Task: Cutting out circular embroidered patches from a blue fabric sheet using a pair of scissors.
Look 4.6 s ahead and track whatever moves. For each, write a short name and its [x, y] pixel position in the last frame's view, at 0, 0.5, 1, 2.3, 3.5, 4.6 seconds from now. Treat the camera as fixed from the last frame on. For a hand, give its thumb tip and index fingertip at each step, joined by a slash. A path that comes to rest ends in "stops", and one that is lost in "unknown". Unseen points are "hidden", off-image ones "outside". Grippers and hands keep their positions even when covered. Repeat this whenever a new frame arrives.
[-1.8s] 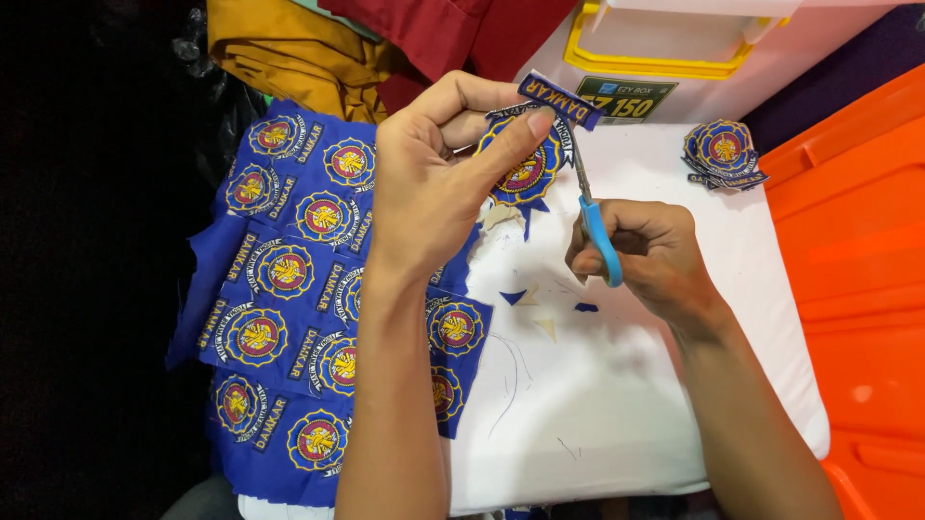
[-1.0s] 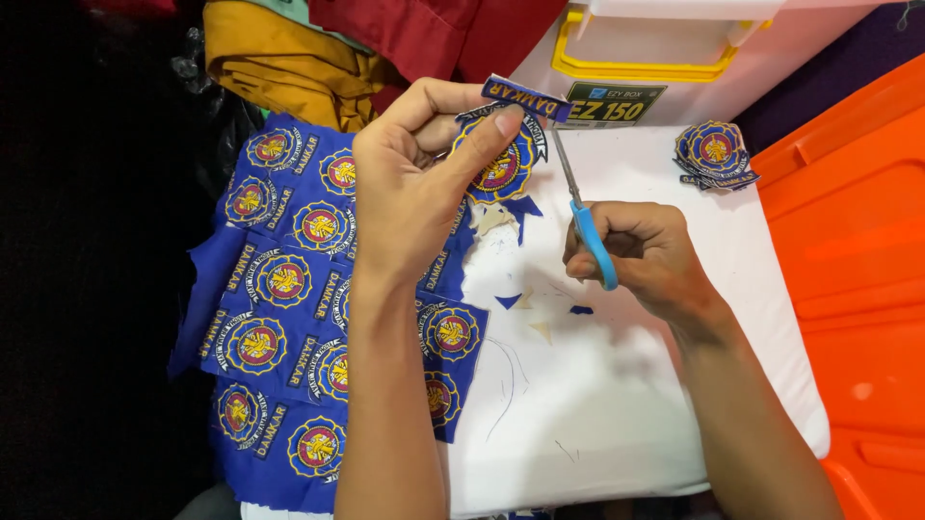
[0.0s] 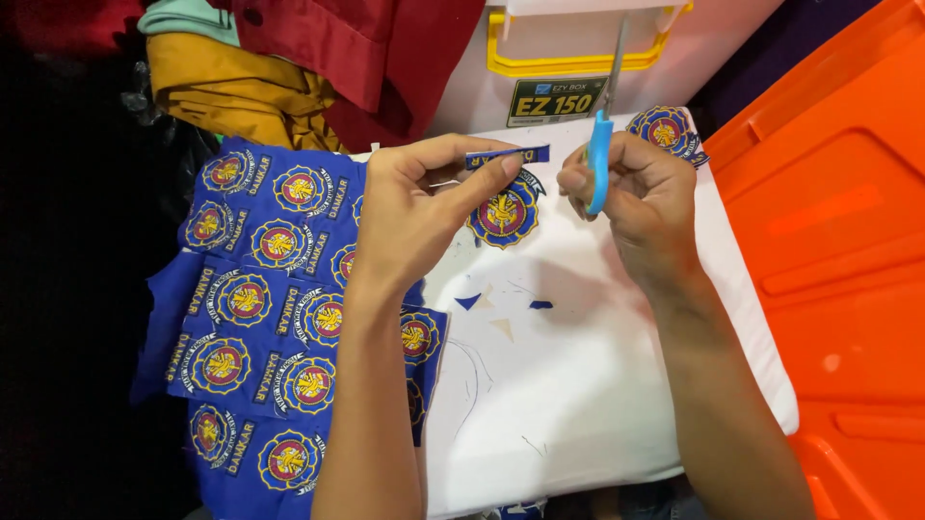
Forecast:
blue-handled scissors: [601, 121] [557, 186] [546, 192] stops
round embroidered DAMKAR patch: [506, 199] [486, 177] [491, 178] stops
left hand: [517, 164]/[517, 153] [488, 131]/[487, 122] [502, 136]/[498, 127] [509, 143]/[506, 133] [504, 142]/[502, 130] [499, 136]/[499, 133]
right hand: [565, 173]/[578, 179] [548, 243]/[554, 240] [538, 245]/[538, 244] [539, 244]/[535, 232] [533, 240]/[533, 234] [527, 239]/[535, 236]

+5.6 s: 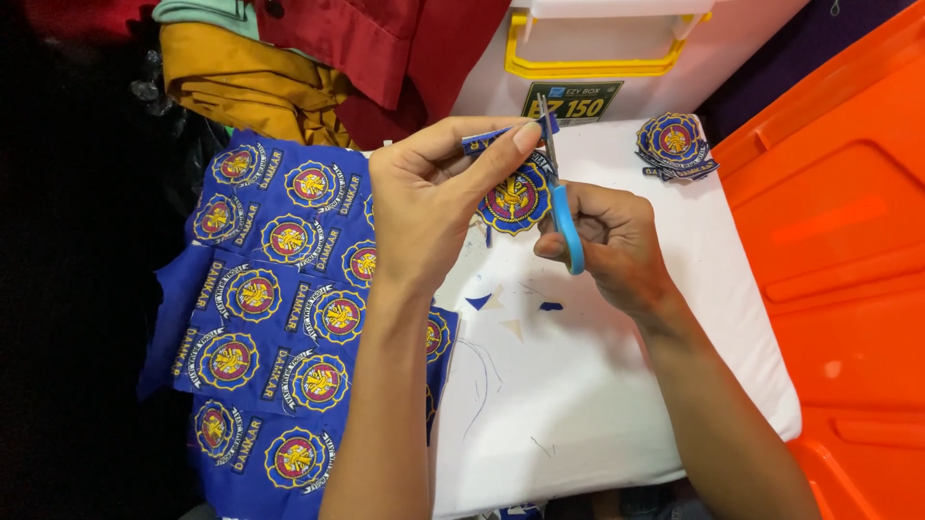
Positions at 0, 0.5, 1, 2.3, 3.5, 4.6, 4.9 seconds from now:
blue-handled scissors: [556, 189] [558, 191] [557, 190] [597, 170] [555, 194] [546, 199] [546, 199]
round embroidered DAMKAR patch: [513, 179] [515, 183] [514, 182] [502, 196] [469, 131] stops
left hand: [528, 136]/[526, 127] [531, 137]/[526, 129] [529, 138]/[524, 130] [532, 150]/[533, 144] [512, 140]/[493, 127] [514, 146]/[493, 134] [514, 147]/[489, 136]
right hand: [538, 241]/[557, 243] [541, 243]/[558, 243] [537, 241]/[560, 242] [586, 222]/[595, 234] [541, 252]/[541, 240] [533, 260]/[553, 250] [533, 259]/[553, 252]

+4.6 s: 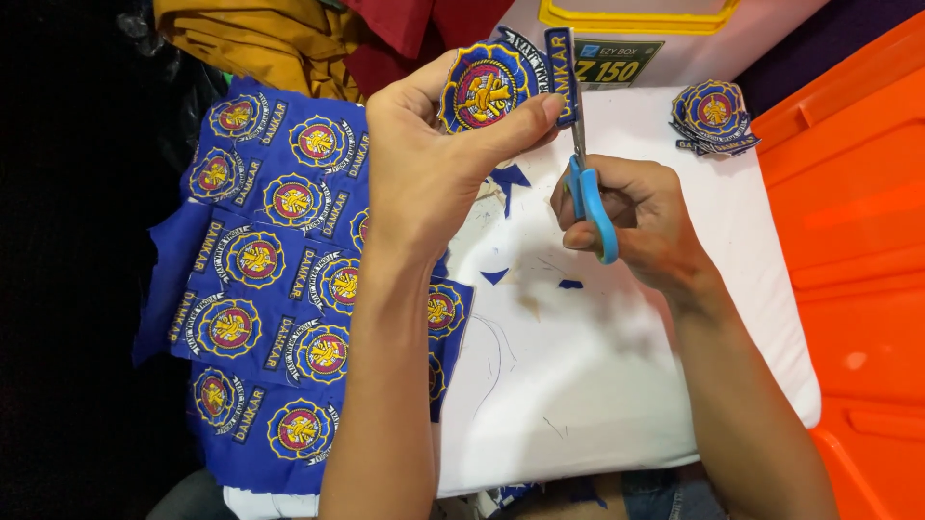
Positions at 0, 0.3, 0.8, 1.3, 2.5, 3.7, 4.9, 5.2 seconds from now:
round embroidered DAMKAR patch: [504, 87] [502, 87] [499, 85] [492, 90] [487, 94] [489, 95] stops
left hand: [558, 103]/[533, 89] [557, 104]/[529, 91] [555, 104]/[528, 83] [547, 85]/[527, 99] [538, 79]/[504, 134] [541, 83]/[512, 141] [546, 88]/[522, 135] [546, 86]/[521, 142]

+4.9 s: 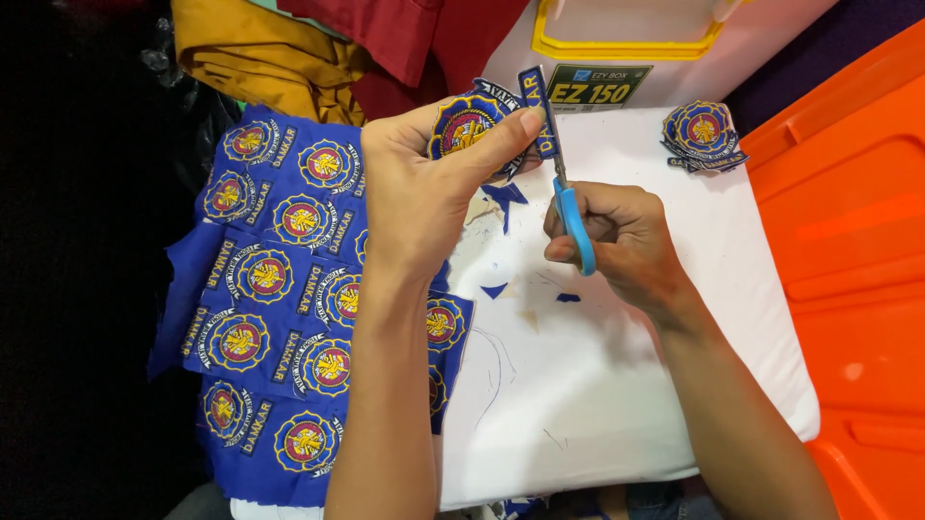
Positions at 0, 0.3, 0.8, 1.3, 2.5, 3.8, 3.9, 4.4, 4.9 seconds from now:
left hand: [535, 114]/[514, 158] [535, 113]/[514, 164] [539, 116]/[518, 164] [538, 116]/[506, 170] [543, 121]/[525, 162] [546, 123]/[510, 172] [544, 127]/[517, 169] [547, 126]/[497, 178] [537, 113]/[516, 151]

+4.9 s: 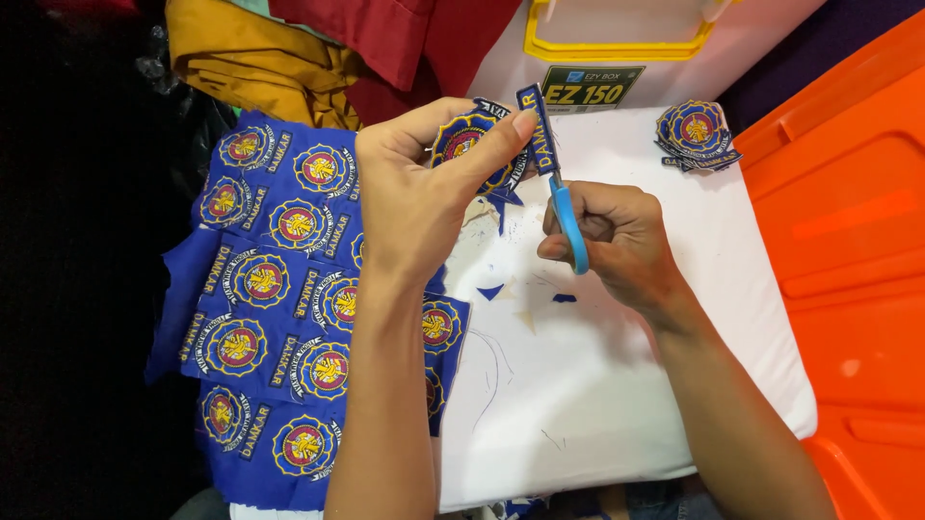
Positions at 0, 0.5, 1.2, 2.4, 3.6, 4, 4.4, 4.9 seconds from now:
round embroidered DAMKAR patch: [488, 142] [488, 145] [494, 151] [499, 152] stops
left hand: [527, 115]/[507, 152] [527, 119]/[517, 136] [535, 128]/[521, 153] [542, 131]/[526, 153] [545, 136]/[530, 158] [543, 134]/[523, 166] [547, 138]/[531, 160] [547, 138]/[531, 160]

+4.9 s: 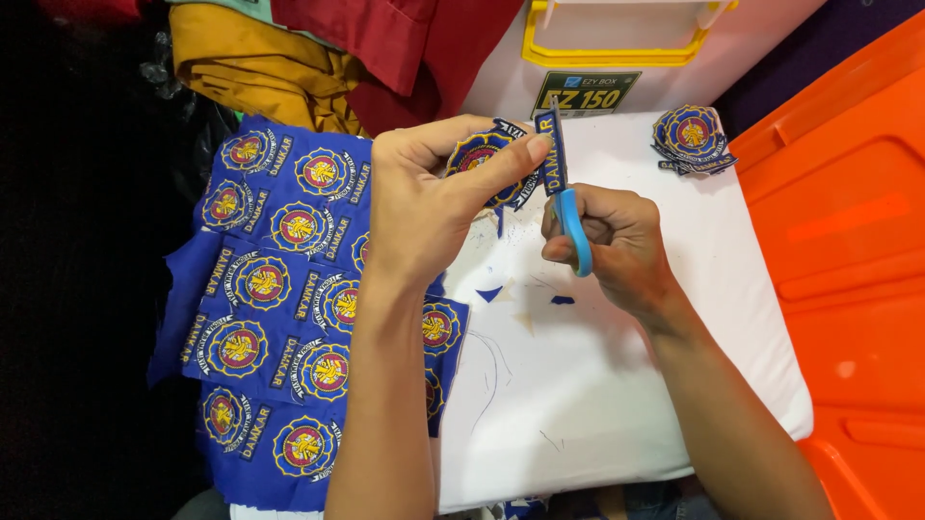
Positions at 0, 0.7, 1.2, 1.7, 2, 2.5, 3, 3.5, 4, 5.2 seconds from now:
blue-handled scissors: [565, 192] [568, 193] [567, 192] [569, 191] [568, 193] [573, 185] [591, 176] [560, 192] [553, 197] [545, 191]
round embroidered DAMKAR patch: [502, 162] [505, 165] [505, 165] [505, 167] [504, 168] [506, 168] [495, 159] [485, 148] [481, 147] [464, 134]
left hand: [544, 143]/[529, 164] [546, 147]/[532, 171] [546, 148]/[527, 177] [547, 152]/[512, 190] [548, 153]/[531, 177] [549, 154]/[529, 178] [537, 141]/[526, 156] [523, 128]/[519, 124] [522, 124]/[511, 117] [507, 123]/[484, 94]
right hand: [545, 246]/[560, 244] [548, 248]/[561, 244] [545, 246]/[564, 245] [546, 245]/[565, 247] [548, 246]/[562, 245] [551, 238]/[571, 242] [586, 237]/[574, 244] [546, 255]/[549, 244] [530, 260]/[552, 245] [509, 239]/[577, 225]

